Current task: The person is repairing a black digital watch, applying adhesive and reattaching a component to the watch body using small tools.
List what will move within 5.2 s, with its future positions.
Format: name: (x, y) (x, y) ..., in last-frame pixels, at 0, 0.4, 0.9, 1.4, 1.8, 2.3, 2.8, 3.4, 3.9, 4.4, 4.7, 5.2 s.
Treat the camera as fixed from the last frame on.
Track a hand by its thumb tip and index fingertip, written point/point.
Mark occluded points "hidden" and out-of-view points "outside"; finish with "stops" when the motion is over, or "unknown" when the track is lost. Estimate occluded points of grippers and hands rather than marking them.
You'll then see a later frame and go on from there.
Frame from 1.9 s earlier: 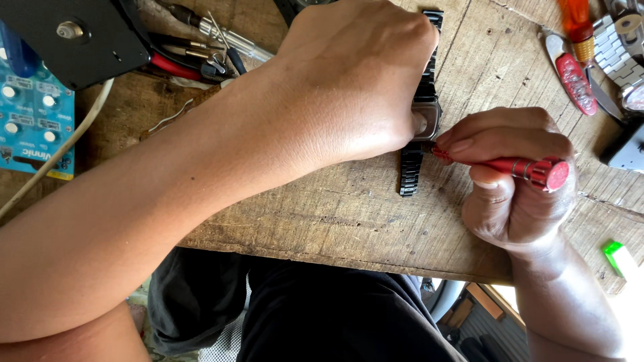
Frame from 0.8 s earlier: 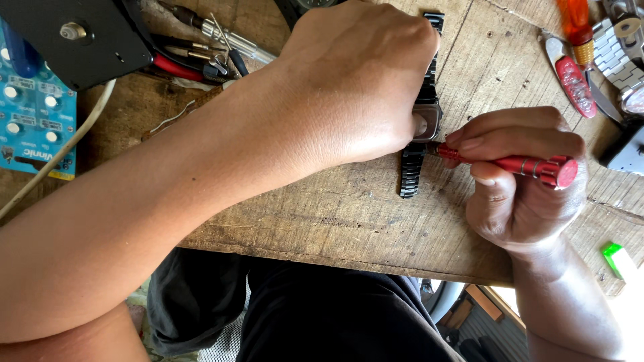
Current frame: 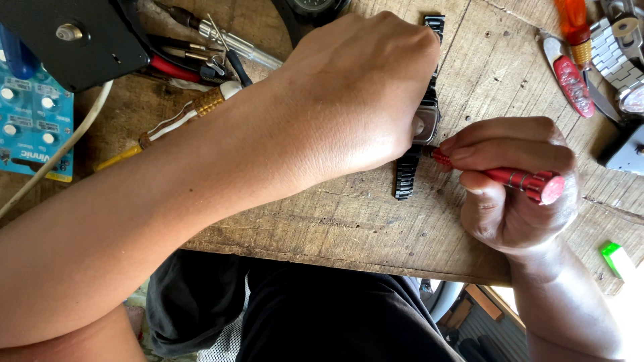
black digital watch with metal band: (425, 124) (426, 123) (428, 122) (429, 122) (429, 122) (429, 120) (431, 118) (431, 118) (431, 118) (430, 119) (430, 119) (442, 116)
red precision screwdriver: (495, 172) (495, 172) (496, 172) (499, 170) (500, 171) (498, 168) (495, 169) (497, 169) (496, 170) (509, 163) (539, 163) (489, 132)
left hand: (392, 109)/(382, 109) (384, 102)/(387, 109) (380, 98)/(389, 108) (385, 101)/(391, 106) (388, 99)/(392, 101) (394, 107)/(392, 104) (399, 110)/(394, 106) (398, 107)/(393, 103) (408, 111)/(393, 101) (389, 101)/(415, 76) (416, 124)/(420, 92) (434, 124)/(425, 101)
right hand: (477, 179)/(465, 156) (476, 177)/(461, 157) (458, 173)/(461, 155) (467, 174)/(485, 144) (462, 176)/(467, 148) (470, 177)/(482, 145) (464, 172)/(483, 145) (467, 170)/(480, 145) (469, 176)/(485, 149) (487, 168)/(505, 140) (538, 172)/(531, 142) (467, 126)/(473, 114)

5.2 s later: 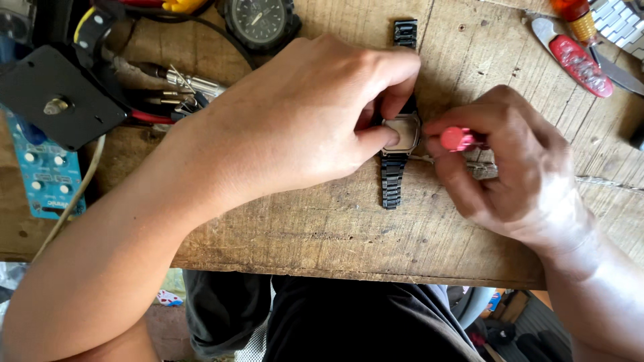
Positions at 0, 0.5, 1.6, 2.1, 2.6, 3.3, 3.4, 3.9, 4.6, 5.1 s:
red precision screwdriver: (463, 140) (462, 131) (455, 141) (454, 140) (586, 141) (488, 176) (490, 176) (484, 175) (469, 186) (496, 166)
left hand: (398, 140)/(379, 122) (389, 142)/(387, 126) (392, 145)/(380, 133) (391, 140)/(381, 134) (386, 143)/(378, 134) (383, 140)/(376, 126) (385, 141)/(376, 125) (380, 139)/(376, 126) (377, 132)/(370, 129) (385, 138)/(374, 129)
right hand: (440, 134)/(443, 123) (413, 149)/(437, 116) (412, 141)/(426, 119) (411, 141)/(429, 119) (556, 147)/(572, 151) (485, 186)/(475, 165) (486, 185)/(477, 165) (478, 184)/(473, 162) (433, 193)/(454, 158) (479, 166)/(490, 150)

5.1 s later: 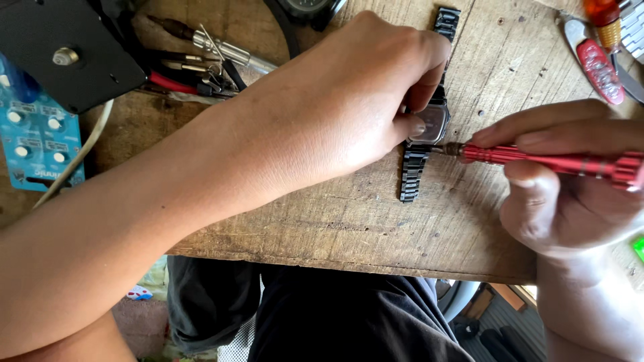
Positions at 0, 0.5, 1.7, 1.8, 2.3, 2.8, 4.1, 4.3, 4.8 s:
black digital watch with metal band: (430, 124) (430, 125) (429, 123) (429, 123) (429, 124) (428, 125) (430, 130) (428, 131) (421, 136)
red precision screwdriver: (538, 161) (500, 176) (517, 166) (517, 166) (517, 167) (519, 167) (508, 179) (497, 184) (453, 176)
left hand: (417, 128)/(410, 117) (415, 129)/(410, 116) (413, 129)/(410, 116) (414, 129)/(410, 116) (415, 128)/(406, 117) (417, 130)/(408, 117) (407, 126)/(408, 123) (412, 130)/(406, 129) (402, 134)/(403, 145)
right hand: (525, 159)/(529, 146) (471, 187)/(502, 155) (496, 169)/(532, 147) (496, 170)/(530, 146) (497, 170)/(532, 148) (495, 168)/(524, 147) (440, 178)/(491, 163) (443, 183)/(482, 163) (438, 201)/(458, 166)

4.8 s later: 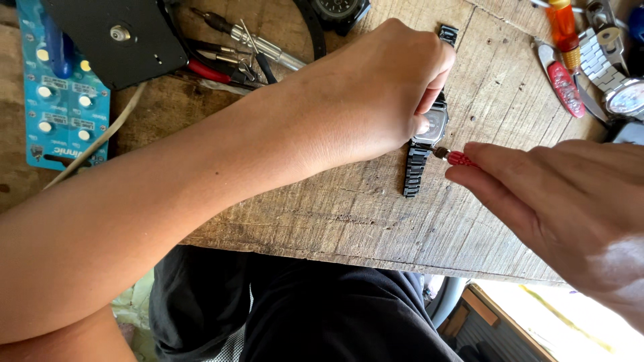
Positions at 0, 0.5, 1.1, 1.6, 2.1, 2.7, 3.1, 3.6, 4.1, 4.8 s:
black digital watch with metal band: (432, 125) (430, 126) (427, 128) (428, 129) (427, 132) (430, 132) (428, 136) (408, 170) (408, 171) (412, 166)
red precision screwdriver: (461, 159) (457, 165) (456, 169) (443, 164) (446, 163) (435, 155) (432, 156) (458, 162) (431, 156) (431, 154)
left hand: (413, 124)/(417, 131) (409, 122)/(413, 129) (399, 102)/(397, 121) (398, 100)/(401, 130) (381, 99)/(415, 130) (403, 95)/(438, 106) (387, 96)/(436, 100) (404, 99)/(441, 105) (396, 103)/(433, 106) (398, 102)/(436, 102)
right hand: (448, 182)/(465, 150) (450, 196)/(463, 153) (437, 181)/(459, 150) (447, 182)/(451, 153) (434, 179)/(470, 169) (450, 190)/(446, 143) (435, 173)/(452, 155) (432, 186)/(460, 142) (439, 179)/(445, 149) (443, 173)/(439, 138)

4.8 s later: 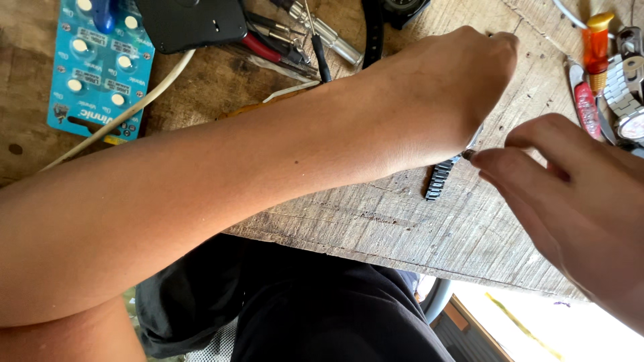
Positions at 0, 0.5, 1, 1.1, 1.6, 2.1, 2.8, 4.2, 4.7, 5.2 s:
black digital watch with metal band: (447, 166) (444, 170) (471, 137) (470, 138) (475, 133) (473, 132) (477, 128) (480, 127) (483, 125) (513, 106)
red precision screwdriver: (471, 156) (489, 159) (497, 162) (485, 164) (483, 156) (488, 160) (500, 157) (488, 149) (535, 149) (608, 112)
left hand: (442, 100)/(480, 104) (437, 102)/(477, 106) (449, 100)/(481, 100) (441, 100)/(478, 99) (432, 99)/(475, 94) (437, 106)/(476, 97) (434, 110)/(484, 85) (439, 108)/(477, 113) (467, 121)/(477, 104) (526, 136)/(545, 36)
right hand: (481, 175)/(483, 140) (474, 176)/(501, 169) (463, 179)/(495, 152) (479, 171)/(503, 150) (464, 172)/(507, 176) (466, 177)/(505, 177) (476, 159)/(527, 186) (474, 169)/(503, 174) (517, 164)/(499, 136) (577, 103)/(594, 84)

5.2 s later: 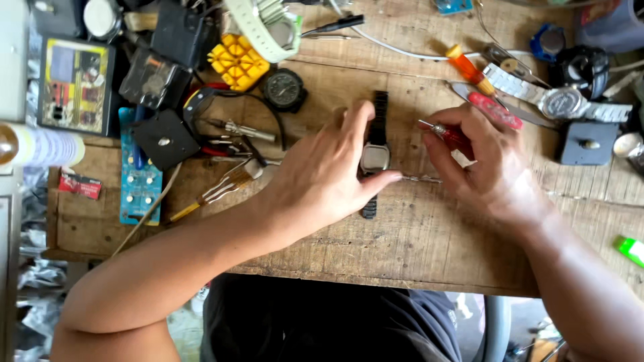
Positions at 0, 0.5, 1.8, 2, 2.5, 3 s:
black digital watch with metal band: (375, 157) (376, 144) (409, 152) (408, 152) (412, 154) (411, 158)
red precision screwdriver: (451, 136) (443, 130) (456, 156) (456, 158) (450, 159) (453, 163)
left hand: (398, 172)/(368, 112) (385, 169)/(378, 107) (411, 168)/(422, 141) (410, 169)/(422, 142) (408, 160)/(418, 153) (408, 164)/(416, 162)
right hand: (427, 137)/(430, 122) (424, 144)/(426, 114) (435, 168)/(432, 143) (438, 168)/(432, 147) (431, 165)/(429, 145) (439, 169)/(435, 155)

